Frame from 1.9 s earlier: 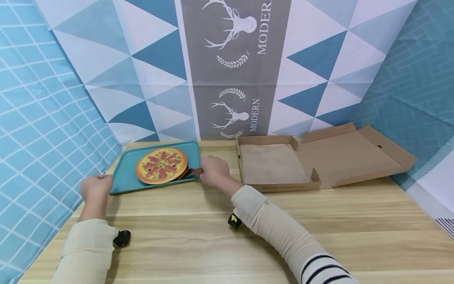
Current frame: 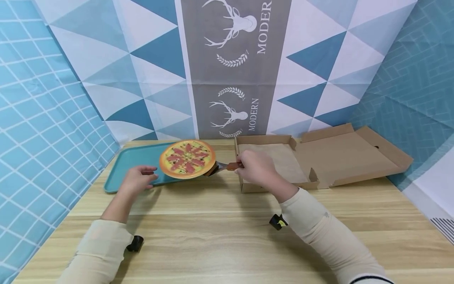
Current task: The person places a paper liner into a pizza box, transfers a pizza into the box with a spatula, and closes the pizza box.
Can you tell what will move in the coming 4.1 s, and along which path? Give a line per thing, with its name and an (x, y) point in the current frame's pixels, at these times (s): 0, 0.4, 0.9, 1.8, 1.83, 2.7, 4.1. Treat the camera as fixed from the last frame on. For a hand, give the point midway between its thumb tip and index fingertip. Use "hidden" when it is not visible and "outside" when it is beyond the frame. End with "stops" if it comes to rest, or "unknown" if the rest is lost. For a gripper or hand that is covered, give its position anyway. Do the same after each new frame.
round toy pizza: (187, 159) (201, 157) (217, 154) (248, 149) (249, 149) (267, 154) (269, 160)
metal spatula with wooden handle: (219, 166) (232, 165) (249, 164) (279, 163) (280, 163) (297, 168) (296, 174)
left hand: (151, 173) (169, 172) (191, 174) (225, 172) (226, 172) (237, 171) (237, 172)
right hand: (234, 172) (249, 171) (267, 168) (297, 170) (298, 170) (314, 178) (312, 181)

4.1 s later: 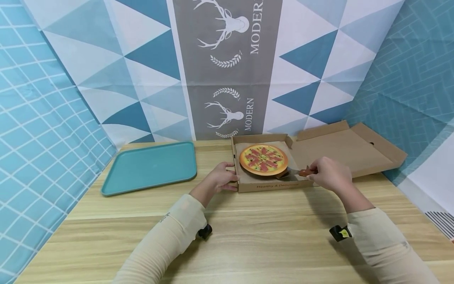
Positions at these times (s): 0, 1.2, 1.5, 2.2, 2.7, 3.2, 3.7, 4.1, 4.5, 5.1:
metal spatula with wooden handle: (292, 172) (288, 167) (289, 165) (296, 167) (295, 167) (295, 166) (293, 164) (294, 163) (295, 162) (300, 160)
right hand: (307, 179) (306, 173) (308, 165) (318, 163) (317, 162) (317, 161) (314, 158) (313, 151) (316, 148) (317, 143)

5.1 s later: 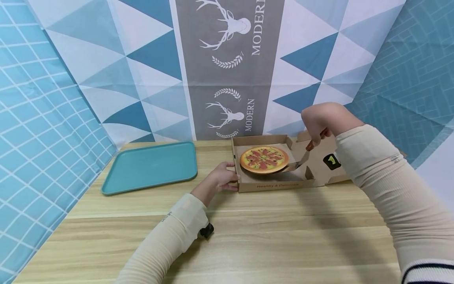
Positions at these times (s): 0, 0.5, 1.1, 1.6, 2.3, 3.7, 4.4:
metal spatula with wooden handle: (301, 160) (308, 161) (311, 162) (318, 159) (295, 155) (239, 159) (214, 161)
left hand: (234, 171) (234, 171) (234, 171) (234, 171) (232, 172) (213, 183) (200, 193)
right hand: (317, 143) (325, 142) (328, 142) (339, 134) (327, 142) (264, 166) (239, 167)

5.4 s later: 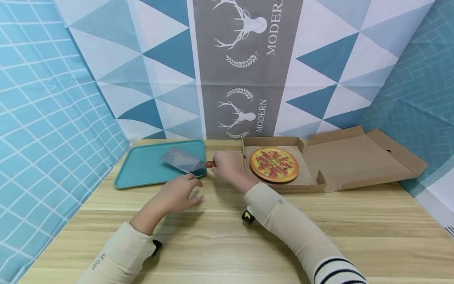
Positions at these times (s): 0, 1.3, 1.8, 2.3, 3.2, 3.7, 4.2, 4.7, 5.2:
metal spatula with wooden handle: (189, 163) (179, 168) (171, 164) stops
left hand: (197, 195) (196, 196) (196, 196) (196, 197) (207, 191) (219, 181) (227, 170) (236, 171) (239, 171)
right hand: (210, 168) (207, 168) (192, 164) (184, 165) (221, 162) (262, 152) (301, 144) (352, 147) (387, 163)

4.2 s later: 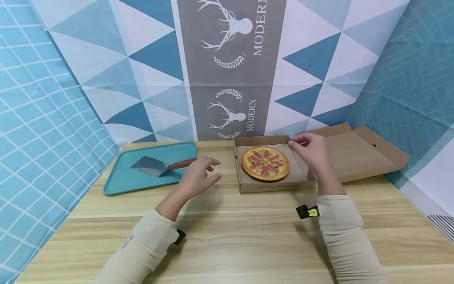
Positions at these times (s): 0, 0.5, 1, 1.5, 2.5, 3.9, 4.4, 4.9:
round toy pizza: (265, 163) (265, 163) (265, 163) (265, 163) (265, 163) (263, 170) (262, 172) (262, 174)
cardboard pizza box: (306, 159) (306, 159) (306, 159) (307, 160) (308, 158) (302, 157) (299, 155) (297, 154)
left hand: (217, 171) (227, 172) (231, 171) (233, 170) (234, 170) (233, 182) (234, 186) (236, 190)
right hand: (289, 142) (339, 144) (372, 158) (380, 165) (371, 159) (366, 144) (360, 142) (348, 140)

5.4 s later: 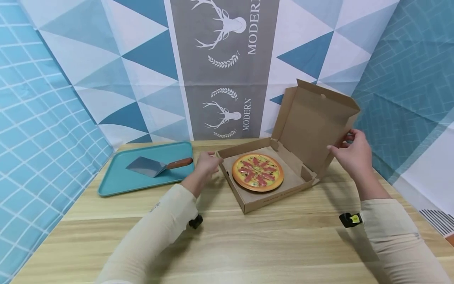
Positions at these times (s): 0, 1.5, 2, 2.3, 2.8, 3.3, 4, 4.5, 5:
cardboard pizza box: (290, 151) (274, 151) (268, 151) (265, 151) (261, 153) (258, 155) (257, 153) (256, 151) (256, 148)
left hand: (215, 158) (213, 170) (211, 175) (211, 178) (212, 185) (217, 192) (221, 144) (217, 126) (213, 124)
right hand: (338, 137) (317, 123) (306, 120) (303, 120) (297, 121) (291, 121) (286, 123) (285, 127) (284, 121)

